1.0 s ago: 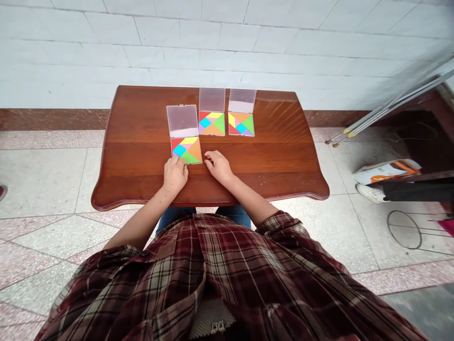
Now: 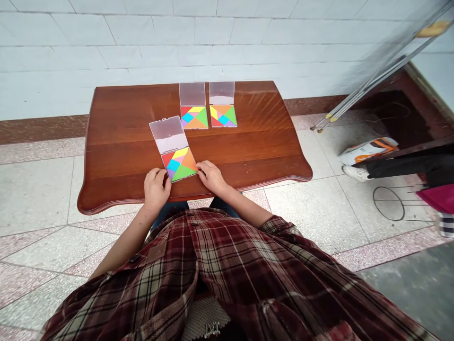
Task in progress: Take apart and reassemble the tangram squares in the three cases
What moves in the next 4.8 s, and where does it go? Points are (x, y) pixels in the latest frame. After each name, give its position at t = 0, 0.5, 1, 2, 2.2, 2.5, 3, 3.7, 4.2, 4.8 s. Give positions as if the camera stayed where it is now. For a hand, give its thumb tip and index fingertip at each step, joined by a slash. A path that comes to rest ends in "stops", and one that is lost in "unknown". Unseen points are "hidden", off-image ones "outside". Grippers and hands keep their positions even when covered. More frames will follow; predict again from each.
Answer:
large green triangle: (183, 172) (184, 174) (184, 174) (180, 176) (181, 174) (185, 161) (212, 155) (204, 150) (208, 159) (208, 159)
left hand: (168, 179)/(169, 173) (180, 181)/(169, 162) stops
right hand: (199, 172)/(193, 170) (201, 172)/(195, 171) (188, 174)/(183, 170) (184, 170)/(181, 167) (183, 170)/(184, 169) (191, 159)/(194, 160) (217, 161)/(215, 160) (205, 161)/(202, 161) (190, 168)/(185, 160) (188, 167)/(189, 158)

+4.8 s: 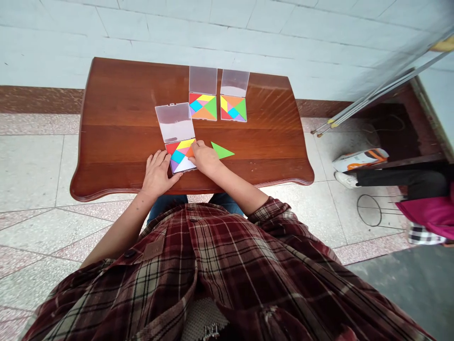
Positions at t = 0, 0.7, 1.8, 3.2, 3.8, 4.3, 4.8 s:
large orange triangle: (191, 151) (197, 145) (221, 148) stops
yellow parallelogram: (185, 144) (185, 144) (183, 145) (176, 149) (173, 147) (174, 146) (202, 136)
right hand: (190, 158)/(192, 149) (201, 151)/(199, 137) (189, 147)/(190, 139) (177, 156)/(181, 144) (174, 155)/(177, 148) (176, 154)/(179, 145) (199, 148)/(203, 144)

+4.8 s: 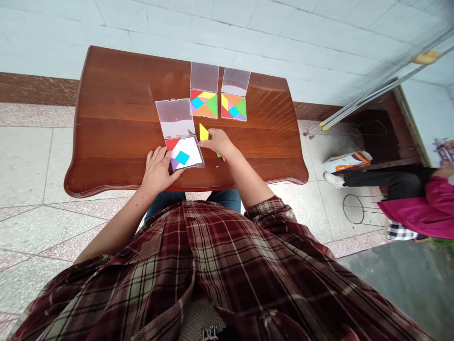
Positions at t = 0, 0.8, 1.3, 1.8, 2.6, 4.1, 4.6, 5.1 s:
yellow parallelogram: (204, 133) (206, 150) stops
blue square: (182, 157) (182, 156) (204, 144) (218, 165) stops
small purple triangle: (175, 164) (175, 164) (175, 164) (175, 164) (179, 156) (245, 149) stops
red triangle: (171, 144) (171, 144) (171, 144) (171, 144) (171, 144) (171, 143) (171, 145) (207, 130)
right hand: (198, 146)/(203, 142) (182, 161)/(182, 149) (206, 145)/(208, 146) (218, 159)/(218, 158) (179, 160)/(181, 160) (176, 146)/(176, 139) (175, 140)/(175, 137) (212, 125)/(213, 126)

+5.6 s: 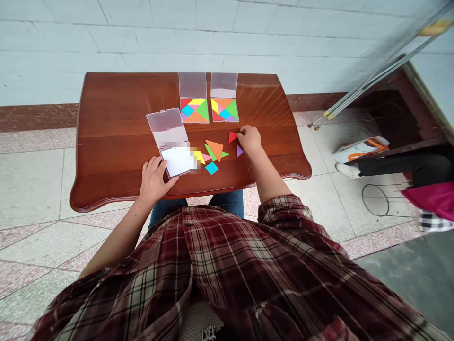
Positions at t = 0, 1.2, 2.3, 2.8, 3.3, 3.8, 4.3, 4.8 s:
large orange triangle: (216, 149) (215, 147) (180, 157) (173, 159) (169, 162) stops
right hand: (239, 134)/(238, 133) (215, 152)/(219, 144) (184, 157)/(184, 154) (176, 157)/(176, 155) (177, 157)/(172, 158) (177, 159)/(171, 155) (220, 147)/(216, 143) (223, 152)/(221, 145)

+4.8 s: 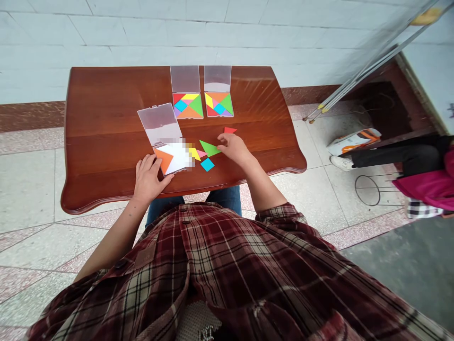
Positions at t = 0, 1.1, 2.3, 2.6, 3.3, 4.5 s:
large green triangle: (210, 149) (184, 146) (171, 142) (171, 144) (172, 151) (169, 150)
right hand: (219, 148)/(216, 141) (183, 147)/(188, 144) (181, 145)/(178, 145) (180, 145)/(178, 145) (177, 144)/(173, 145) (182, 152)/(175, 148)

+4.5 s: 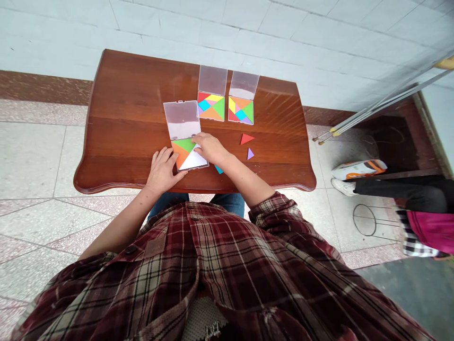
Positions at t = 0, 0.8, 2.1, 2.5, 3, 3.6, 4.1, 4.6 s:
blue square: (219, 170) (219, 170) (226, 163) stops
red triangle: (246, 138) (246, 138) (246, 138) (246, 136) (244, 142) (244, 142) (243, 135) (203, 150)
right hand: (197, 149)/(190, 144) (233, 163)/(228, 161) (221, 167)/(224, 161) (241, 143)/(244, 135) (243, 143)/(244, 138) (242, 147)/(245, 141) (242, 136)/(245, 136) (205, 149)/(210, 151)

